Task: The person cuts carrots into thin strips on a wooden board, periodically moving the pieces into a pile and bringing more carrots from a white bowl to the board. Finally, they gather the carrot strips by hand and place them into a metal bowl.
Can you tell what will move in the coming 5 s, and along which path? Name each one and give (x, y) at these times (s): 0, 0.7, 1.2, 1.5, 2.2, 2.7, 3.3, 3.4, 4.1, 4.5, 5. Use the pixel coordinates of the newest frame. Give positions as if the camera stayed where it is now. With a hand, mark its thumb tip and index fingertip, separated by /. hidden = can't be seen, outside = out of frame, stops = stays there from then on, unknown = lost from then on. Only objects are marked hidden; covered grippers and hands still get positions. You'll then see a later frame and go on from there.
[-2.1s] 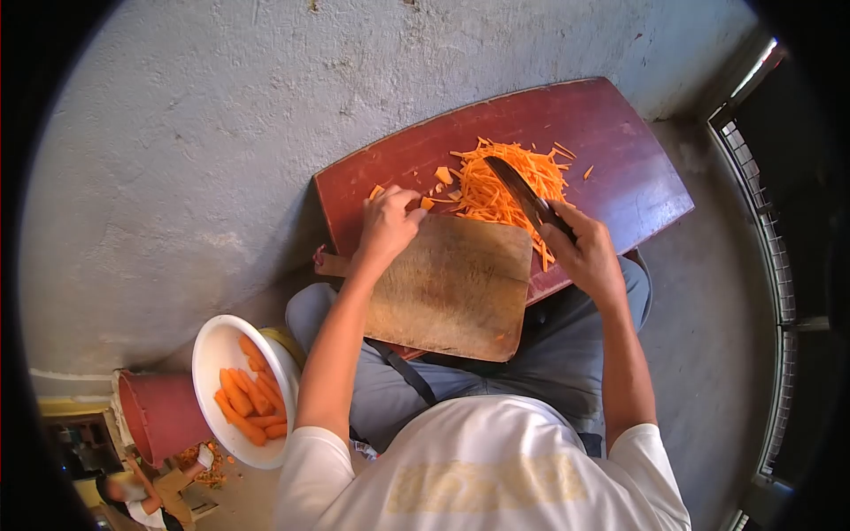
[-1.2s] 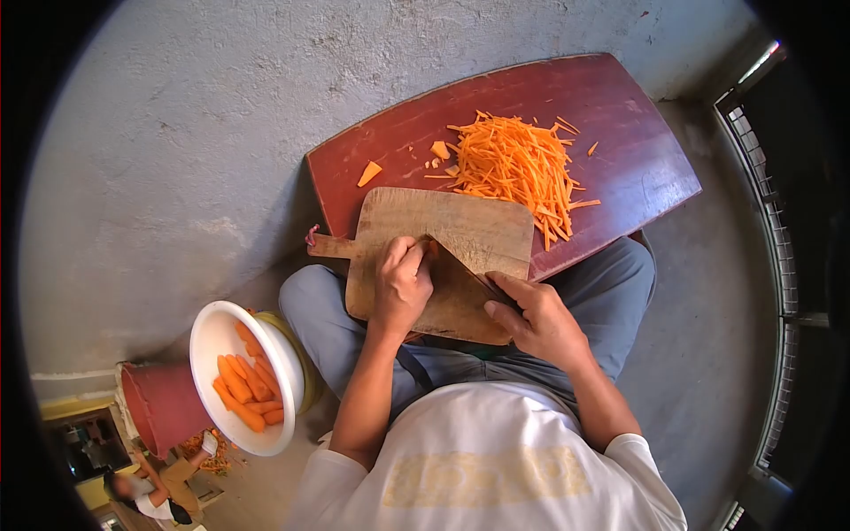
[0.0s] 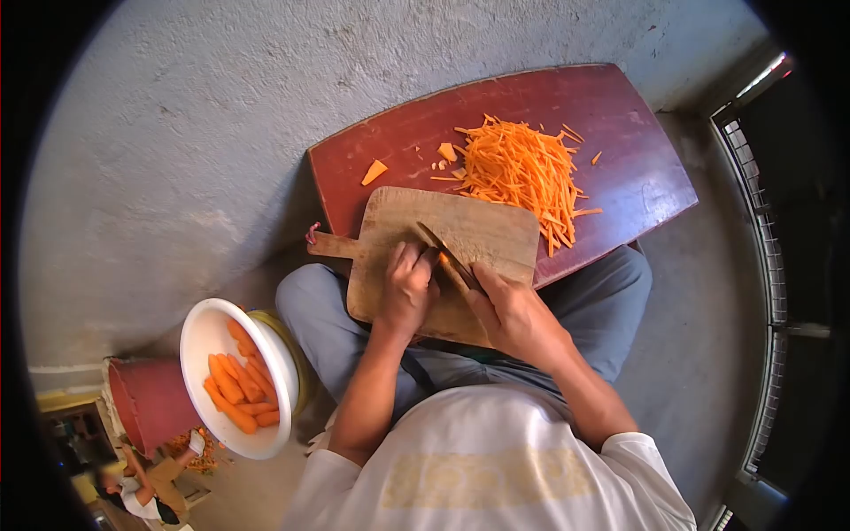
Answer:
cleaver with wooden handle: (449, 256) (438, 258) (442, 263) (477, 227) (487, 256) (468, 269) (466, 272) (457, 265) (455, 271) (454, 272) (445, 266)
wedge-shaped carrot slice: (375, 171) (375, 171) (375, 171) (375, 171) (425, 243) (447, 275) (453, 264) stops
left hand: (425, 274)/(437, 248) (426, 264)/(423, 253) (424, 260)/(420, 254) (394, 232)/(385, 226) (426, 223)/(421, 215) (442, 287)/(448, 269) (435, 290)/(447, 263) (434, 291)/(446, 262) (435, 287)/(446, 260) (437, 287)/(448, 258) (434, 289)/(441, 260)
right hand: (471, 298)/(473, 276) (464, 298)/(465, 275) (465, 303)/(463, 274) (501, 259)/(500, 239) (509, 295)/(506, 268) (486, 315)/(483, 282) (491, 320)/(491, 296) (482, 308)/(485, 285) (482, 317)/(479, 289) (482, 313)/(484, 293) (473, 304)/(471, 283)

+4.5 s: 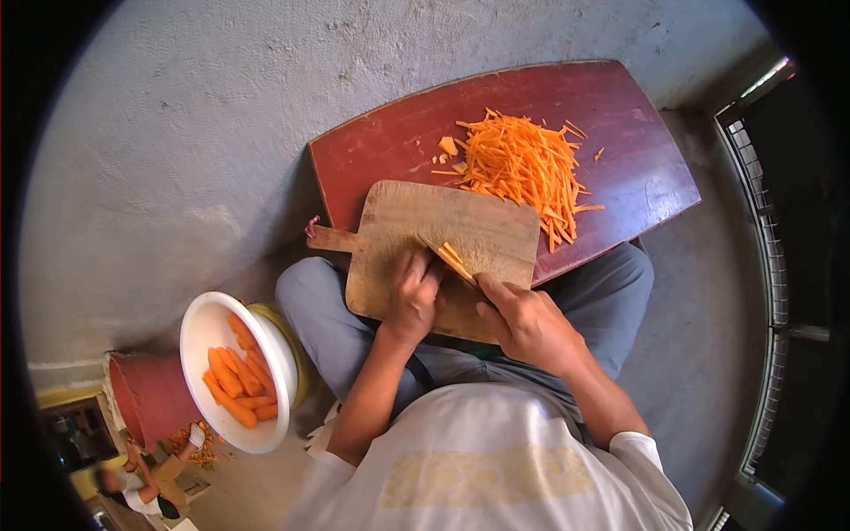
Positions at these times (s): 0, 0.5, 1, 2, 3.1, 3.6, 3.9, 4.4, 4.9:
cleaver with wooden handle: (453, 267) (444, 260) (446, 264) (442, 264) (453, 267) (528, 183) (556, 169) (523, 243) (533, 248)
left hand: (437, 282)/(448, 253) (433, 283)/(441, 255) (433, 280)/(443, 251) (433, 283)/(434, 265) (413, 265)/(413, 262) (478, 214)/(470, 212) (482, 165)/(474, 160) (453, 150)/(453, 136) (442, 145)/(444, 129)
right hand: (481, 309)/(483, 288) (472, 299)/(470, 278) (479, 310)/(471, 281) (475, 299)/(467, 272) (487, 297)/(480, 273) (550, 198)/(538, 191) (571, 210)/(567, 182) (540, 297)/(537, 253) (540, 298)/(532, 261)

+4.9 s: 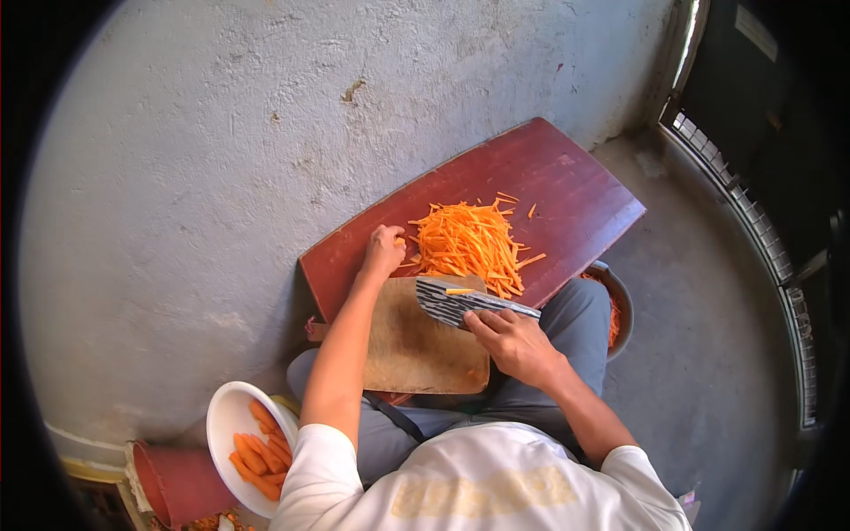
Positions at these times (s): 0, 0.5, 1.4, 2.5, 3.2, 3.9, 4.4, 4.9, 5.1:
cleaver with wooden handle: (470, 305) (473, 314) (457, 325) (427, 337) (423, 334) stops
short carrot slice: (400, 242) (393, 311) (393, 312) (420, 326) stops
left hand: (401, 243)/(400, 229) (393, 301)/(388, 287) (399, 319)/(395, 306) (421, 357)/(422, 337) (417, 350)/(417, 336) (416, 350)/(417, 334) (418, 350)/(415, 343) (416, 347)/(414, 339) (411, 344)/(412, 338)
right hand: (489, 344)/(471, 315) (491, 349)/(473, 323) (489, 352)/(474, 331) (459, 376)/(449, 344) (450, 366)/(440, 336) stops

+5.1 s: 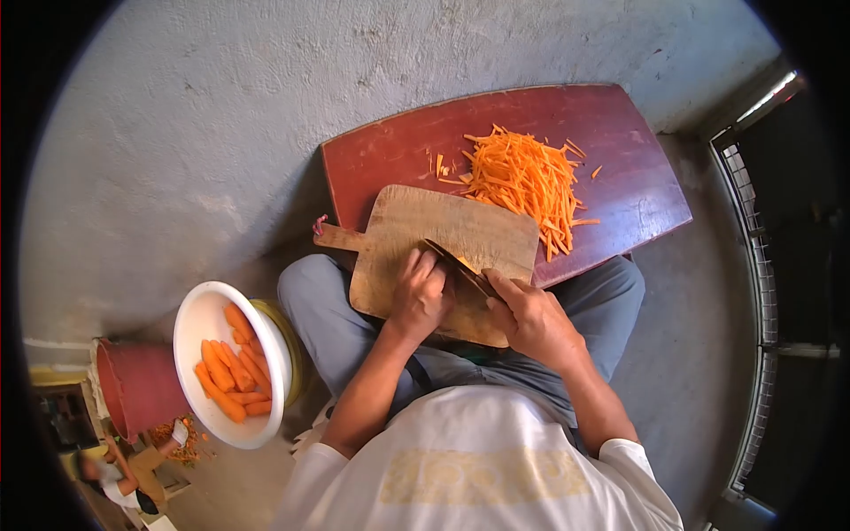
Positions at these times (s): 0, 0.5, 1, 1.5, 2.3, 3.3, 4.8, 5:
cleaver with wooden handle: (461, 269) (497, 291) (476, 277) (542, 199) (497, 283) (493, 292) (456, 281) (549, 255)
wooden cutting board: (445, 264) (445, 264) (445, 264) (445, 264) (445, 264) (445, 264) (426, 268) (423, 268)
left hand: (445, 276)/(449, 269) (464, 254)/(469, 224) (404, 235)/(401, 227) (456, 233)/(453, 216) (469, 260)/(467, 243) (471, 258)/(464, 246) (395, 205)/(390, 198) (439, 192)/(431, 177)
right hand: (493, 309)/(488, 274) (515, 334)/(492, 301) (513, 300)/(503, 276) (562, 241)/(563, 215) (482, 323)/(469, 295) (540, 307)/(536, 286) (474, 325)/(465, 280) (577, 288)/(576, 259)

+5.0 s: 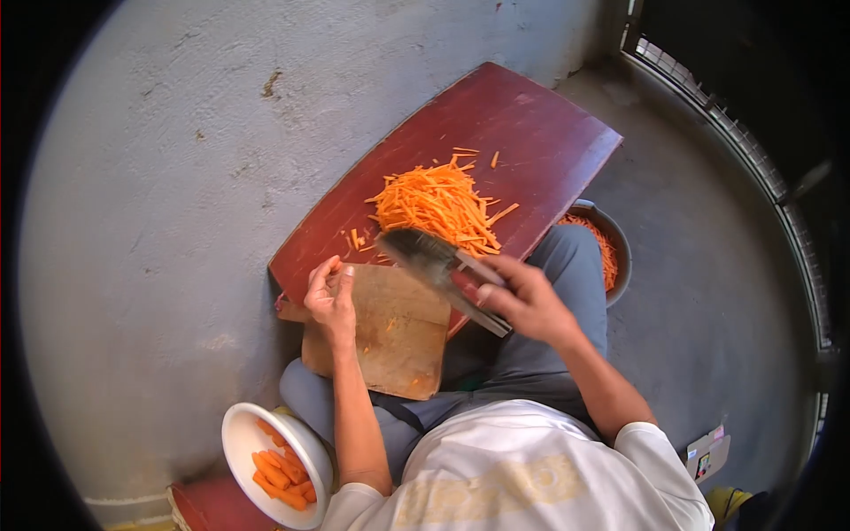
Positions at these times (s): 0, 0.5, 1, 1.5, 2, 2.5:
cleaver with wooden handle: (441, 273) (522, 218) (482, 213) (524, 184) (571, 192) (619, 230)
bunch of thin carrot strips: (436, 207) (443, 208) (439, 192) (484, 157) (534, 162) (595, 189)
left hand: (348, 266)/(338, 257) (453, 249)/(415, 179) (471, 220)/(439, 163) (517, 183)/(491, 132) (557, 194)/(548, 140) (601, 227)/(619, 174)
right hand: (480, 289)/(471, 263) (538, 224)/(531, 223) (481, 211)/(479, 212) (526, 175)/(522, 179) (571, 181)/(565, 186) (626, 220)/(619, 212)

